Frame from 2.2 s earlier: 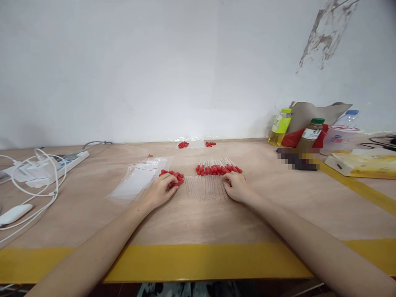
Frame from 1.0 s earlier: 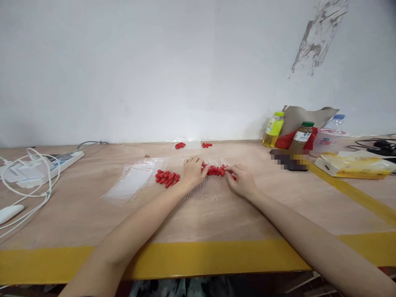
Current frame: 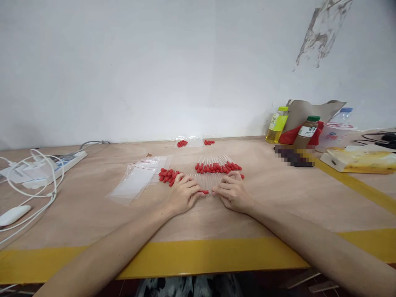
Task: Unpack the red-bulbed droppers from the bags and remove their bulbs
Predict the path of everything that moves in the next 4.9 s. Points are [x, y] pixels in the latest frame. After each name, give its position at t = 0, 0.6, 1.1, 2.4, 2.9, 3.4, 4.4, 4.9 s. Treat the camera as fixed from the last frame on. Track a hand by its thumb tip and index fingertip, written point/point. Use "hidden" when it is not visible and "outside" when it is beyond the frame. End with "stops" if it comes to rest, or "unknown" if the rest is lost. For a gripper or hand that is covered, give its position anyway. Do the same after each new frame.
red rubber bulb: [204, 192] [204, 195] [176, 166] [169, 170] hidden hidden hidden hidden
clear dropper tube: [212, 192] [211, 194] [227, 173] hidden hidden hidden hidden hidden
red rubber bulb: hidden [198, 168] [198, 168] [198, 168] [201, 169] [199, 184] [203, 197] [202, 196]
clear dropper tube: hidden hidden hidden hidden hidden [212, 179] [210, 196] [209, 195]
left hand: [204, 192]/[202, 195] [199, 194]/[200, 198] [174, 169]/[179, 163] [177, 168]/[175, 171] [201, 163]/[198, 169] [195, 187]/[194, 191] [200, 196]/[197, 200] [198, 196]/[197, 200]
right hand: [215, 191]/[213, 193] [218, 192]/[216, 194] [234, 176]/[230, 175] [229, 172]/[231, 166] [237, 169]/[236, 163] [218, 188]/[214, 173] [215, 195]/[213, 197] [216, 194]/[215, 197]

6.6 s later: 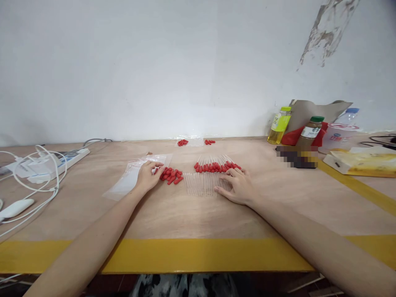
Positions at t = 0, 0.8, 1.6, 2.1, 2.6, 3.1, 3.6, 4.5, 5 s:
red rubber bulb: hidden [219, 164] [217, 181] [211, 191] [212, 193] [235, 171] [239, 174] [233, 177] [233, 177]
clear dropper tube: hidden hidden [205, 182] [203, 191] [204, 193] [191, 180] [214, 182] hidden hidden
left hand: [164, 167]/[163, 166] [161, 165]/[162, 164] [195, 187]/[201, 182] [200, 191]/[200, 192] [198, 192]/[200, 193] [186, 182]/[191, 181] [213, 183]/[217, 182] [207, 186]/[207, 182] [195, 186]/[195, 187]
right hand: [217, 188]/[220, 180] [215, 163]/[218, 168] [221, 181]/[218, 182] [214, 191]/[213, 192] [217, 192]/[214, 195] [233, 173]/[232, 172] [236, 176]/[234, 174] [237, 167]/[235, 167] [228, 163]/[231, 167]

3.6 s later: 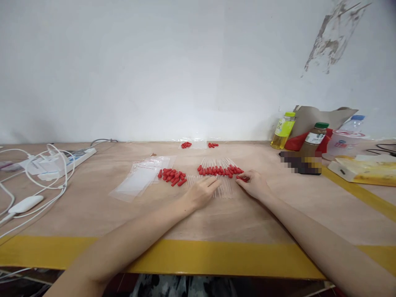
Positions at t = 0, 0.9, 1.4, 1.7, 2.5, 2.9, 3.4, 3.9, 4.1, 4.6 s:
red rubber bulb: hidden hidden [233, 168] [235, 167] [216, 190] [216, 192] [240, 172] [245, 172] [245, 173] [240, 178]
clear dropper tube: hidden hidden hidden [228, 161] [207, 191] [206, 192] [195, 177] [194, 181] [196, 184] hidden
left hand: [216, 186]/[220, 185] [211, 188]/[210, 184] [199, 188]/[198, 189] [198, 188]/[197, 189] [204, 190]/[204, 190] [201, 190]/[202, 191] [186, 180]/[192, 178] [192, 181]/[196, 180] [197, 186]/[199, 184] [202, 200]/[203, 183]
right hand: [239, 179]/[237, 178] [240, 171]/[238, 171] [231, 166]/[234, 170] [232, 163]/[234, 170] [216, 191]/[214, 189] [216, 192]/[220, 194] [240, 173]/[237, 173] [243, 175]/[245, 173] [242, 174]/[244, 176] [237, 179]/[239, 180]

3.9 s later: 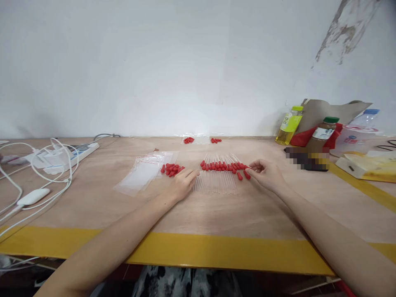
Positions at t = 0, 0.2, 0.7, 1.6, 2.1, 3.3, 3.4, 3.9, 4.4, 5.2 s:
red rubber bulb: [249, 167] [249, 168] [244, 174] [243, 175] [243, 175] [243, 175] [243, 175] [243, 175] [243, 175] hidden
red rubber bulb: hidden hidden hidden [244, 164] [245, 159] [219, 190] [219, 190] [242, 171] [250, 165] [245, 173]
clear dropper tube: hidden hidden hidden [236, 158] [239, 150] [211, 189] [211, 189] [204, 176] [199, 173] hidden
left hand: [195, 176]/[200, 175] [200, 181]/[202, 179] [205, 195]/[206, 178] [197, 189]/[202, 180] [197, 187]/[201, 179] [205, 188]/[206, 190] [205, 187]/[207, 190] [196, 178]/[200, 177] [196, 177]/[200, 177] [209, 192]/[209, 179]
right hand: [247, 170]/[249, 169] [247, 170]/[248, 171] [241, 174]/[243, 176] [240, 161]/[245, 165] [241, 153]/[240, 156] [222, 190]/[222, 191] [223, 189]/[222, 191] [241, 174]/[237, 174] [250, 166]/[252, 165] [243, 172]/[248, 174]

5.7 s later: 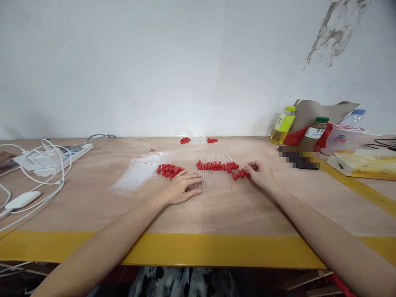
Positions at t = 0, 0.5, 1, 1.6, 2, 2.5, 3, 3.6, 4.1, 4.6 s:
red rubber bulb: hidden [236, 166] [222, 175] [213, 189] [214, 189] [242, 161] [249, 163] [242, 172] hidden hidden
clear dropper tube: hidden [230, 159] [209, 175] [205, 189] [206, 189] [192, 169] [194, 179] hidden hidden hidden
left hand: [201, 192]/[205, 180] [189, 204]/[187, 160] [196, 184]/[196, 166] [201, 188]/[201, 188] [199, 189]/[199, 189] [187, 173]/[192, 172] [197, 182]/[198, 178] [198, 191]/[201, 179] [197, 188]/[200, 177] [195, 186]/[195, 166]
right hand: [246, 166]/[246, 167] [232, 163]/[239, 168] [221, 176]/[219, 169] [215, 188]/[217, 189] [220, 188]/[217, 191] [245, 164]/[241, 160] [244, 164]/[247, 165] [237, 170]/[239, 172] [240, 162]/[241, 165] [231, 154]/[238, 158]

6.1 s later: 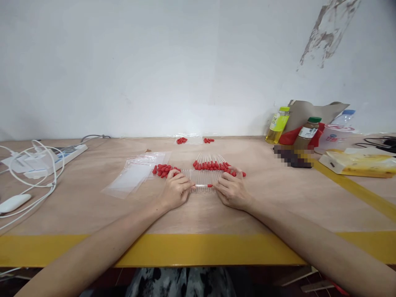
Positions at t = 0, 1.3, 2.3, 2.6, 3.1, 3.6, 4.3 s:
red rubber bulb: [210, 186] [238, 169] hidden hidden hidden hidden hidden
clear dropper tube: [201, 186] [183, 180] hidden hidden hidden hidden hidden
red rubber bulb: hidden hidden [231, 162] [220, 159] [205, 188] [205, 190] [226, 170]
clear dropper tube: hidden hidden [224, 156] [207, 158] [198, 188] [198, 190] [172, 161]
left hand: [194, 186]/[195, 187] [191, 186]/[188, 180] [186, 188]/[187, 170] [182, 176]/[179, 158] [196, 190]/[198, 187] [192, 189]/[194, 190] [170, 166]/[174, 163]
right hand: [217, 186]/[215, 188] [238, 168]/[235, 168] [225, 157]/[230, 160] [221, 162]/[220, 159] [207, 188]/[204, 186] [210, 189]/[209, 191] [222, 171]/[221, 169]

